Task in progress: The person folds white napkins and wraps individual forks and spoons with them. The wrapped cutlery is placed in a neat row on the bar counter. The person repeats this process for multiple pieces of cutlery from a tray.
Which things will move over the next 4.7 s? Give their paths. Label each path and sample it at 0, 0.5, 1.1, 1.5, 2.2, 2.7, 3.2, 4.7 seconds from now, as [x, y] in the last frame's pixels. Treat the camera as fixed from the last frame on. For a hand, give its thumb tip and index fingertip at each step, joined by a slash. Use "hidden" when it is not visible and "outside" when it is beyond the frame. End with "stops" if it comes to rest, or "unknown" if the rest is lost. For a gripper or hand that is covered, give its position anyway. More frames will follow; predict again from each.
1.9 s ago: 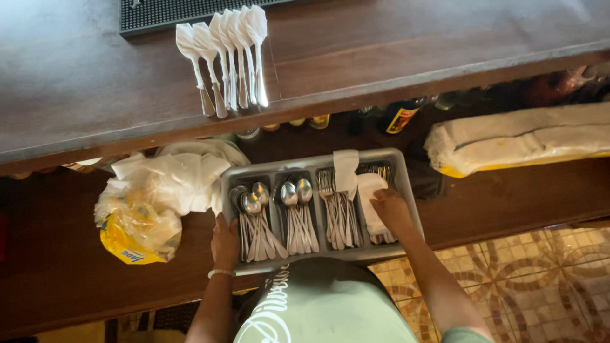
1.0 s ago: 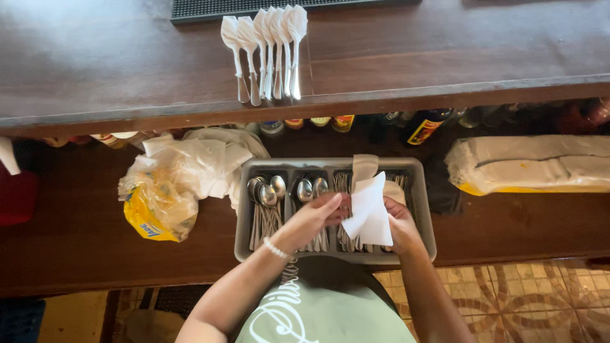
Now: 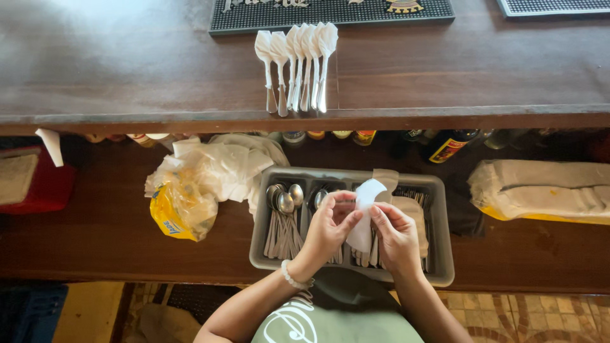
white paper napkin: [364, 210] [363, 203] [365, 195] [358, 203] [357, 211] [355, 203] [356, 198] [359, 203]
left hand: [360, 214]/[354, 197] [352, 206]/[354, 206] [351, 212]/[357, 208] [352, 205]/[353, 186] [330, 197]/[342, 196] [345, 199]/[358, 198] [353, 201]/[357, 193] [338, 193]/[349, 189]
right hand: [377, 210]/[372, 205] [375, 208]/[370, 208] [362, 215]/[364, 203] [366, 211]/[363, 206] [391, 202]/[385, 203] [373, 201]/[372, 196] [360, 212]/[368, 191] [380, 205]/[377, 202]

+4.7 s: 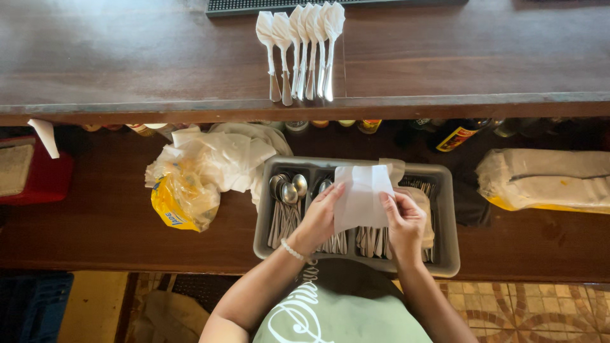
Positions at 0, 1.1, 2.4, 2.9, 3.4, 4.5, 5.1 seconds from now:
white paper napkin: [362, 196] [357, 202] [351, 196] [354, 192] [346, 202] [291, 185] [262, 187]
left hand: [340, 186]/[352, 182] [339, 187]/[351, 181] [341, 190]/[349, 183] [343, 192]/[351, 187] [328, 184]/[341, 180] [263, 175]/[264, 166] [246, 183]/[246, 172]
right hand: [384, 199]/[381, 196] [369, 209]/[371, 204] [352, 203]/[359, 187] [366, 190]/[363, 189] [365, 198]/[364, 197] [364, 208]/[368, 208] [337, 209]/[343, 209]

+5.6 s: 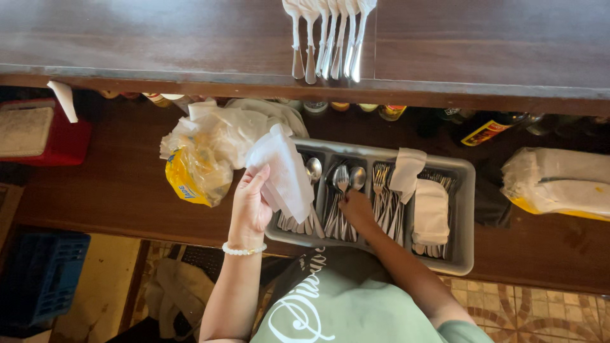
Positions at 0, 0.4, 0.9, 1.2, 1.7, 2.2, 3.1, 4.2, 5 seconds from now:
white paper napkin: [282, 171] [285, 171] [318, 170] [337, 178] [331, 182] [348, 178] [367, 202] [346, 197] [341, 191]
metal fork and spoon pair: [345, 195] [357, 188] [364, 200] [363, 199] [362, 196] [370, 199] [399, 225] [392, 182] [362, 171]
left hand: [265, 167]/[266, 154] [271, 165]/[273, 156] [316, 172]/[320, 165] [323, 178]/[331, 170] [323, 163]/[337, 164] [342, 174]/[355, 166] [345, 196]/[353, 192] [325, 190]/[337, 178] [312, 186]/[320, 176]
right hand: [342, 200]/[348, 200] [354, 187]/[353, 188] [361, 197]/[362, 198] [363, 206]/[362, 205] [366, 206]/[366, 206] [368, 205]/[367, 204] [389, 192]/[385, 186] [397, 191]/[427, 160] [341, 238]/[344, 197]

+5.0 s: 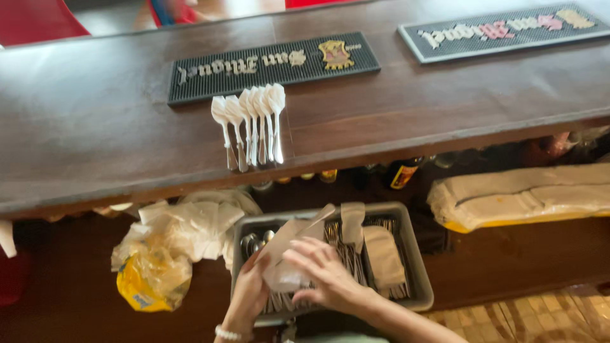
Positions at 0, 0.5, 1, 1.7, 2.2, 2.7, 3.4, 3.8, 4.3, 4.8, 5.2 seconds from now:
white paper napkin: [291, 253] [303, 248] [311, 251] [294, 243] [288, 241] [293, 246] [274, 217] [282, 220] [291, 214] [258, 218] [276, 222]
metal fork and spoon pair: [305, 232] [313, 238] [324, 249] [319, 245] [307, 250] [306, 229] [313, 219] [309, 224] [303, 234] [275, 252] [283, 253]
left hand: [265, 255]/[272, 245] [275, 257]/[280, 242] [286, 264]/[295, 247] [271, 238]/[284, 219] [273, 227]/[287, 215] [281, 230]/[294, 217] [277, 211]/[289, 197] [280, 213]/[290, 209] [294, 219]/[300, 212] [244, 218]/[270, 237] [259, 237]/[283, 250]
right hand: [296, 297]/[291, 255] [291, 289]/[279, 278] [291, 265]/[290, 263] [326, 252]/[323, 244] [318, 253]/[318, 236] [297, 234]/[291, 230] [304, 242]/[290, 215] [302, 225]/[300, 218] [301, 222]/[295, 223] [287, 285]/[286, 283] [289, 286]/[283, 273]

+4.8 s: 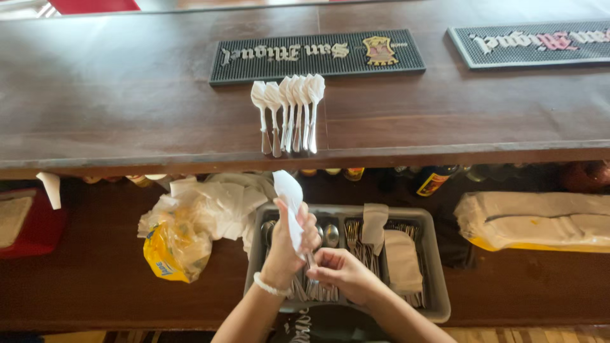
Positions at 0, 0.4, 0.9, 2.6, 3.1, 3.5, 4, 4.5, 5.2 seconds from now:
white paper napkin: [290, 203] [306, 209] [307, 214] [387, 228] [436, 243] [425, 235] [393, 197] [388, 203] [364, 183]
metal fork and spoon pair: [302, 238] [310, 240] [311, 245] [383, 265] [439, 284] [425, 275] [392, 228] [383, 231] [361, 212]
left hand: [276, 201]/[299, 222] [290, 221]/[310, 237] [298, 229]/[314, 245] [399, 250]/[403, 270] [452, 270]/[452, 295] [439, 263]/[441, 286] [402, 232]/[407, 231] [387, 237]/[390, 234] [363, 219]/[367, 213]
right hand: [310, 272]/[309, 270] [311, 273]/[306, 260] [312, 275]/[307, 261] [386, 314]/[379, 312] unknown

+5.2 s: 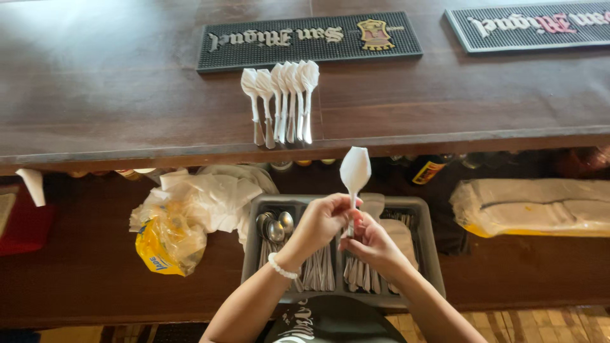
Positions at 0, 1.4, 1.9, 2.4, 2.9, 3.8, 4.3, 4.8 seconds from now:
white paper napkin: [356, 172] [326, 78] stops
metal fork and spoon pair: [353, 202] [324, 103] stops
white paper napkin: hidden [397, 243] [401, 240] [403, 237] [368, 248] [351, 233] [351, 226] [346, 231]
left hand: [354, 210]/[358, 203] [317, 250]/[317, 236] [342, 262]/[344, 244] [346, 252]/[348, 241] [359, 240]/[362, 229] [348, 235]/[344, 222] [349, 233]/[341, 215] [328, 224]/[334, 220]
right hand: [342, 240]/[346, 226] [389, 198]/[389, 196] [402, 251]/[405, 249] [409, 243]/[407, 242] [383, 249]/[377, 243] [362, 230]/[356, 227] [355, 230]/[349, 230] [370, 225]/[365, 226]

